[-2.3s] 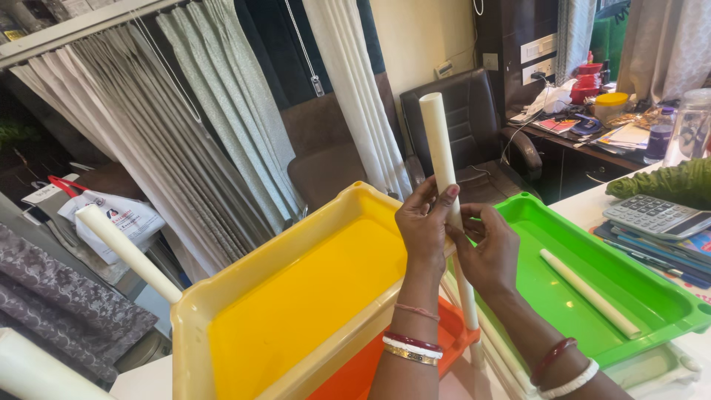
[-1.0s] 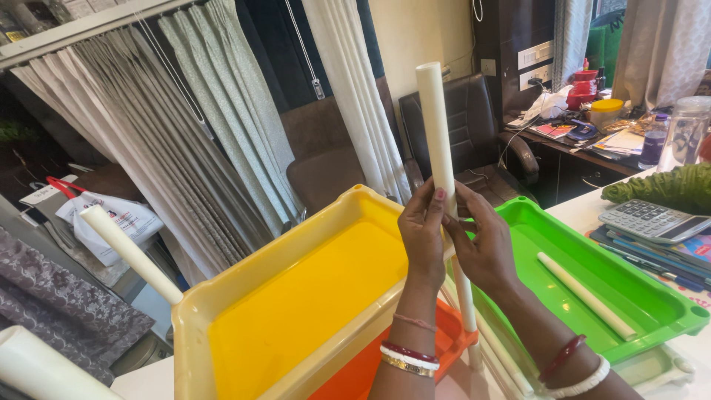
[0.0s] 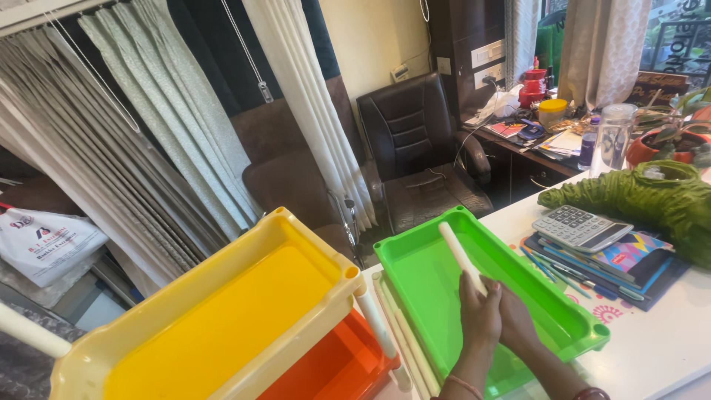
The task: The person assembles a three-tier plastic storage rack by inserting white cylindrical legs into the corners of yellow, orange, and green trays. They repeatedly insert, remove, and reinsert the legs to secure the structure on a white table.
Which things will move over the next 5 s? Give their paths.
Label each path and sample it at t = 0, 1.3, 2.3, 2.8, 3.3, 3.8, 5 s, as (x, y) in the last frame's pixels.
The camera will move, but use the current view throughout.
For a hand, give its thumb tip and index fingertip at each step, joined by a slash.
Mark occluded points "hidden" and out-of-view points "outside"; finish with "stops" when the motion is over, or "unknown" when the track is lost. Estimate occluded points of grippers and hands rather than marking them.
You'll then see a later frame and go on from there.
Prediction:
white cylindrical plastic leg: (465, 266) (487, 314) stops
white cylindrical plastic leg: outside outside outside outside outside outside (128, 345)
left hand: (497, 281)/(466, 268) (348, 334)/(311, 294) outside outside outside outside (193, 397)/(182, 331)
right hand: (478, 296)/(483, 278) (323, 334)/(323, 287) outside outside outside outside (199, 390)/(219, 335)

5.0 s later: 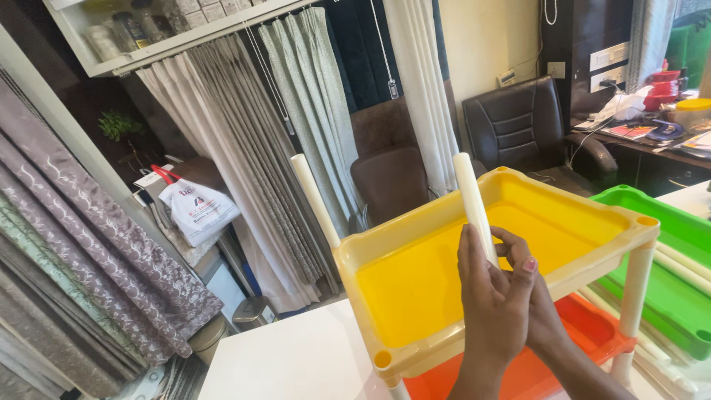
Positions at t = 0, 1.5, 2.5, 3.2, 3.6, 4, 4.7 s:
white cylindrical plastic leg: (477, 217) (658, 288) outside hidden hidden hidden hidden
white cylindrical plastic leg: (317, 201) (317, 201) (317, 201) (317, 201) (329, 193) (338, 201) (337, 198)
left hand: (528, 263)/(470, 229) (672, 317)/(643, 308) (611, 260)/(548, 218) (384, 243)/(363, 228) (369, 227)/(339, 215) (355, 236)/(353, 229) (354, 241)/(351, 235)
right hand: (485, 278)/(489, 240) (633, 302)/(619, 282) (545, 263)/(545, 209) (375, 269)/(362, 225) (365, 251)/(358, 213) (362, 239)/(354, 225) (343, 232)/(361, 228)

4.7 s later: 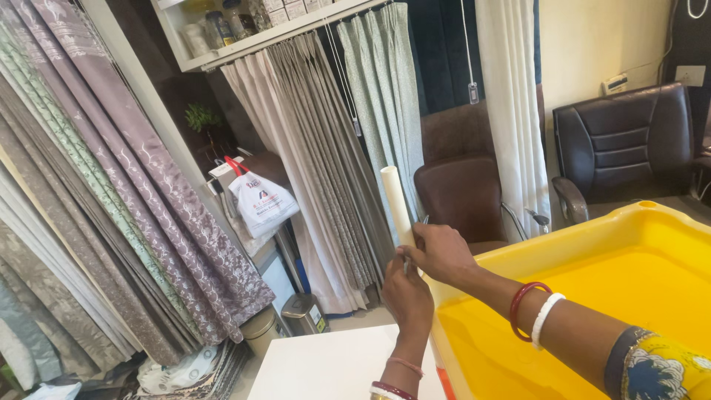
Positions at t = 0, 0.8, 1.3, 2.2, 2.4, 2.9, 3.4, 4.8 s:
left hand: (412, 261)/(408, 254) (417, 259)/(408, 254) (418, 257)/(412, 253) (419, 246)/(408, 249) (418, 248)/(415, 239) (421, 249)/(408, 249) (420, 251)/(407, 252) (416, 250)/(410, 245)
right hand: (401, 251)/(422, 248) (402, 250)/(417, 239) (400, 250)/(418, 239) (402, 240)/(409, 231) (403, 240)/(420, 224) (403, 239)/(413, 210) (403, 239)/(407, 229) (402, 241)/(418, 227)

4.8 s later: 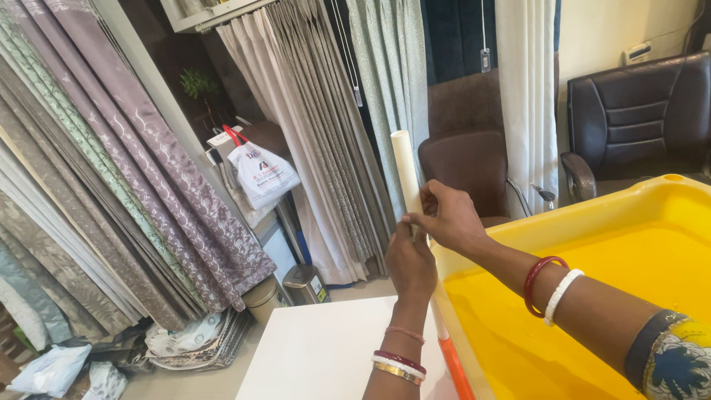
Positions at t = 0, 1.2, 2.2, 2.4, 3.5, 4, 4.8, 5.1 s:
white cylindrical plastic leg: (409, 182) (409, 186) (409, 187) (411, 189) (501, 205) (645, 261) outside outside
left hand: (423, 229)/(416, 223) (427, 229)/(420, 223) (429, 230)/(415, 228) (432, 227)/(412, 230) (505, 190)/(482, 160) (685, 239)/(624, 204) outside outside
right hand: (408, 219)/(425, 205) (406, 222)/(422, 209) (412, 215)/(411, 202) (412, 220)/(421, 205) (506, 191)/(491, 179) (669, 234)/(647, 212) outside outside

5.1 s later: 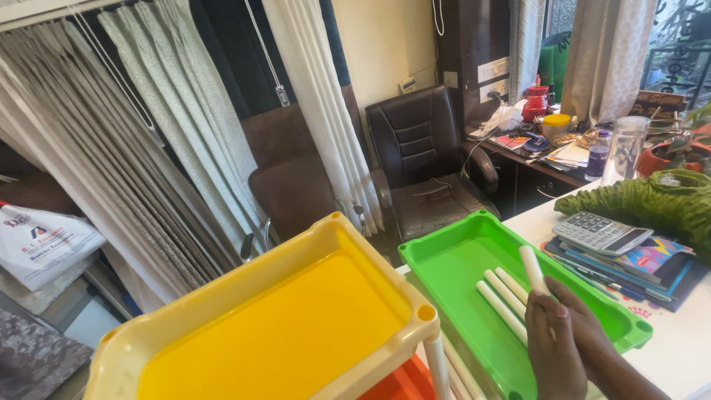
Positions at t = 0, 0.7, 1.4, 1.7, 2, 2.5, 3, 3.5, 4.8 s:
white cylindrical plastic leg: (541, 289) (512, 306) stops
white cylindrical plastic leg: (438, 369) (438, 369) (438, 369) (438, 369) (419, 362) (416, 370) (416, 375) (420, 370) (421, 371)
yellow plastic tray: (267, 331) (267, 331) (267, 331) (267, 331) (249, 353) (248, 360) (247, 356) (247, 357) (243, 363)
left hand: (564, 313)/(548, 294) (516, 313)/(516, 318) (496, 312)/(485, 291) (412, 332)/(400, 305) (389, 336)/(386, 314) (394, 339)/(386, 325) (392, 339)/(387, 328) (392, 338)/(386, 327) (386, 336)/(383, 327)
right hand: (541, 296)/(542, 285) (504, 313)/(499, 300) (461, 346)/(454, 318) (426, 346)/(418, 321) (418, 340)/(418, 329) (412, 343)/(418, 328) (413, 345)/(416, 326) (413, 342)/(436, 332) (418, 346)/(437, 339)

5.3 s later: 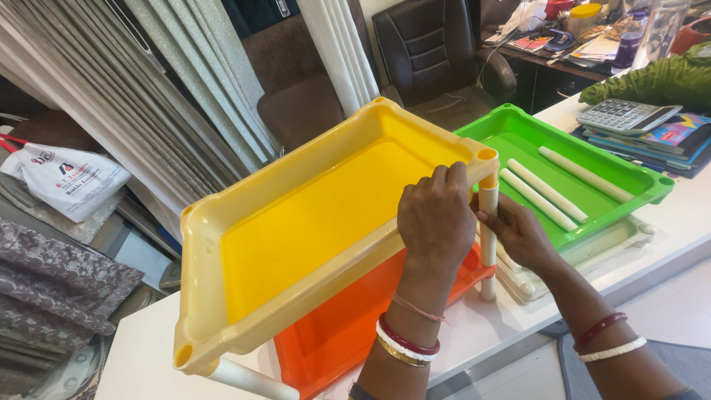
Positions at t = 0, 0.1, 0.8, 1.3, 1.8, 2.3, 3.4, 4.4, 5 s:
left hand: (460, 192)/(457, 183) (458, 189)/(456, 183) (465, 196)/(460, 183) (476, 204)/(461, 186) (465, 186)/(461, 179) (470, 200)/(462, 182) (464, 195)/(458, 183) (462, 192)/(458, 179) (459, 190)/(457, 179)
right hand: (478, 214)/(472, 203) (477, 216)/(477, 204) (478, 215)/(483, 203) (483, 211)/(480, 199) (481, 210)/(498, 212) (488, 227)/(485, 201) (487, 224)/(492, 189) (479, 210)/(487, 182) (482, 199)/(495, 192)

